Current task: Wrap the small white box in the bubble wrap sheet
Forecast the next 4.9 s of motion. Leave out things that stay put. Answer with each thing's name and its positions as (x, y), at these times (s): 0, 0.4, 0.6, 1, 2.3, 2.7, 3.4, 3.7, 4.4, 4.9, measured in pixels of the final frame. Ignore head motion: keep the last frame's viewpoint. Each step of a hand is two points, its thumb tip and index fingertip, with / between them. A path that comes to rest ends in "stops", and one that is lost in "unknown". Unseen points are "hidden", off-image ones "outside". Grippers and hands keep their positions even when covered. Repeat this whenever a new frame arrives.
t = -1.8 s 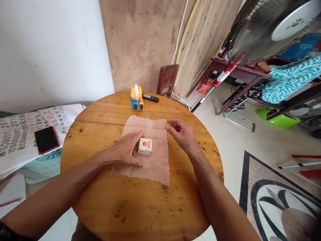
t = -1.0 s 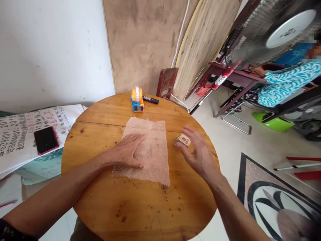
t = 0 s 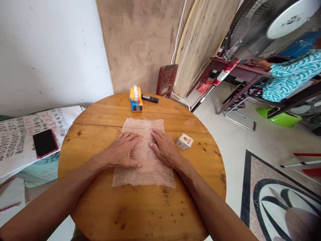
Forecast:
small white box with red logo: (185, 142) (185, 142) (185, 142) (185, 142) (146, 151) (146, 151) (146, 152) (146, 152) (145, 152) (148, 152)
left hand: (139, 164)/(144, 137) (139, 167)/(143, 137) (139, 166)/(143, 137) (137, 165)/(143, 136) (138, 167)/(142, 135) (138, 167)/(143, 135) (138, 164)/(142, 135) (136, 155)/(141, 132) (142, 156)/(148, 140) (139, 179)/(144, 163)
right hand: (151, 143)/(151, 133) (159, 141)/(151, 133) (159, 139)/(151, 132) (181, 144)/(182, 130) (150, 160)/(145, 142) (149, 162)/(146, 138) (161, 137)/(161, 127) (160, 138)/(159, 128) (158, 140)/(157, 132) (158, 140)/(156, 133)

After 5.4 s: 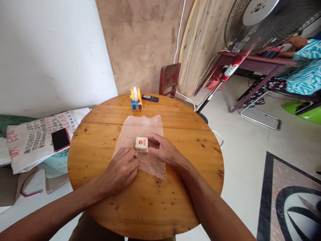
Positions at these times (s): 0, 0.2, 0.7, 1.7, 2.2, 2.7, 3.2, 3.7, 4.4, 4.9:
pinkish bubble wrap sheet: (141, 146) (142, 145) (143, 137) (144, 139) (144, 139) (143, 138) (142, 135) (134, 135) (138, 136) (142, 134)
left hand: (134, 165)/(138, 167) (133, 163)/(139, 164) (138, 147)/(139, 149) (141, 146)/(140, 147) (141, 146)/(139, 146) (142, 145)/(143, 140) (139, 143)/(140, 136) (124, 145)/(123, 135) (140, 143)/(136, 142) (141, 152)/(142, 153)
right hand: (145, 151)/(143, 139) (144, 150)/(142, 140) (152, 137)/(147, 140) (149, 145)/(153, 147) (149, 141)/(153, 146) (155, 139)/(154, 141) (142, 152)/(138, 147) (141, 151)/(135, 145) (141, 152)/(139, 145) (145, 151)/(144, 143)

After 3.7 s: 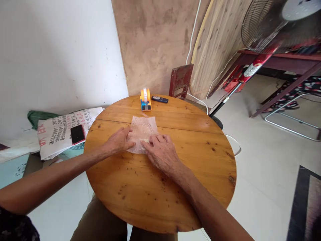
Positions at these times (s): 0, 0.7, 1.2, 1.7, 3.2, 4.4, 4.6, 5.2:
pinkish bubble wrap sheet: (142, 135) (148, 135) (152, 134) (156, 137) (152, 133) stops
left hand: (133, 142)/(132, 133) (147, 141)/(144, 140) (149, 150)/(149, 151) (150, 143)/(150, 146) (151, 142)/(151, 146) (150, 146)/(156, 133) (150, 146)/(156, 133) (149, 145)/(157, 138)
right hand: (148, 149)/(143, 143) (148, 150)/(146, 143) (153, 149)/(152, 141) (162, 145)/(160, 137) (155, 139)/(160, 129) (165, 128)/(166, 119) (165, 121)/(160, 107) (156, 121)/(150, 116)

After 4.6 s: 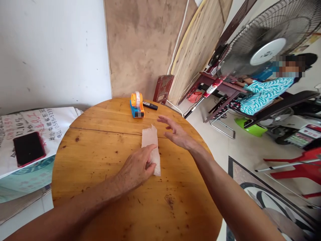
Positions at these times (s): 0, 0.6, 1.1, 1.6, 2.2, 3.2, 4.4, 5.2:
pinkish bubble wrap sheet: (151, 149) (151, 150) (151, 150) (151, 151) (151, 150) (151, 167) (151, 161) (146, 160)
left hand: (151, 164)/(157, 147) (151, 164)/(158, 154) (153, 164)/(158, 158) (152, 164)/(159, 156) (153, 163)/(157, 161) (151, 164)/(151, 161) (153, 155)/(153, 155) (151, 154)/(152, 152)
right hand: (165, 134)/(158, 117) (151, 131)/(143, 125) (265, 121)/(261, 121) (149, 133)/(155, 136) (148, 134)/(153, 135) (158, 177)/(153, 176) (154, 168)/(153, 138) (146, 174)/(146, 154)

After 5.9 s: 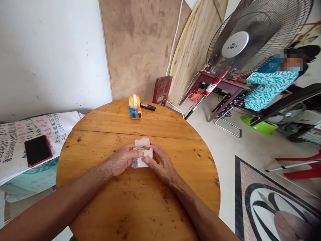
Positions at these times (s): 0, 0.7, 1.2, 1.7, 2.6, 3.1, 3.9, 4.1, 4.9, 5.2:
small white box with red logo: (143, 158) (146, 169) (148, 167) (148, 162) (143, 159) stops
pinkish bubble wrap sheet: (142, 153) (146, 165) (146, 163) (147, 160) (142, 160) stops
left hand: (147, 153)/(151, 148) (148, 165)/(154, 160) (150, 162)/(152, 156) (148, 156)/(148, 158) (142, 155)/(146, 152) (142, 155)/(146, 154) (142, 152)/(148, 153) (142, 153)/(146, 157) (143, 153)/(146, 157) (142, 152)/(148, 154)
right hand: (144, 158)/(143, 150) (155, 151)/(147, 146) (153, 142)/(151, 144) (151, 148)/(147, 149) (148, 153)/(140, 150) (148, 155)/(140, 151) (148, 155)/(140, 151) (148, 155)/(141, 152) (148, 154)/(140, 149) (148, 155)/(141, 152)

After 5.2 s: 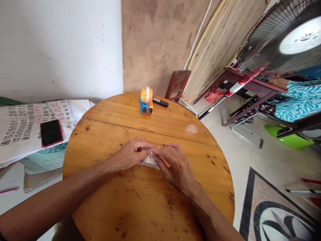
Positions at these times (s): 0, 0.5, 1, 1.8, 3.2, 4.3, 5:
pinkish bubble wrap sheet: (149, 159) (149, 158) (150, 158) (148, 159) (149, 157) (153, 158) (157, 149)
left hand: (150, 151)/(156, 154) (150, 151)/(156, 151) (150, 151)/(157, 151) (149, 151)/(157, 151) (148, 151)/(153, 149) (152, 164)/(153, 136) (154, 157)/(155, 140)
right hand: (157, 155)/(149, 151) (158, 155)/(151, 155) (158, 155)/(152, 155) (156, 155)/(151, 155) (279, 184)/(272, 179) (165, 141)/(164, 144) (163, 118)/(165, 116)

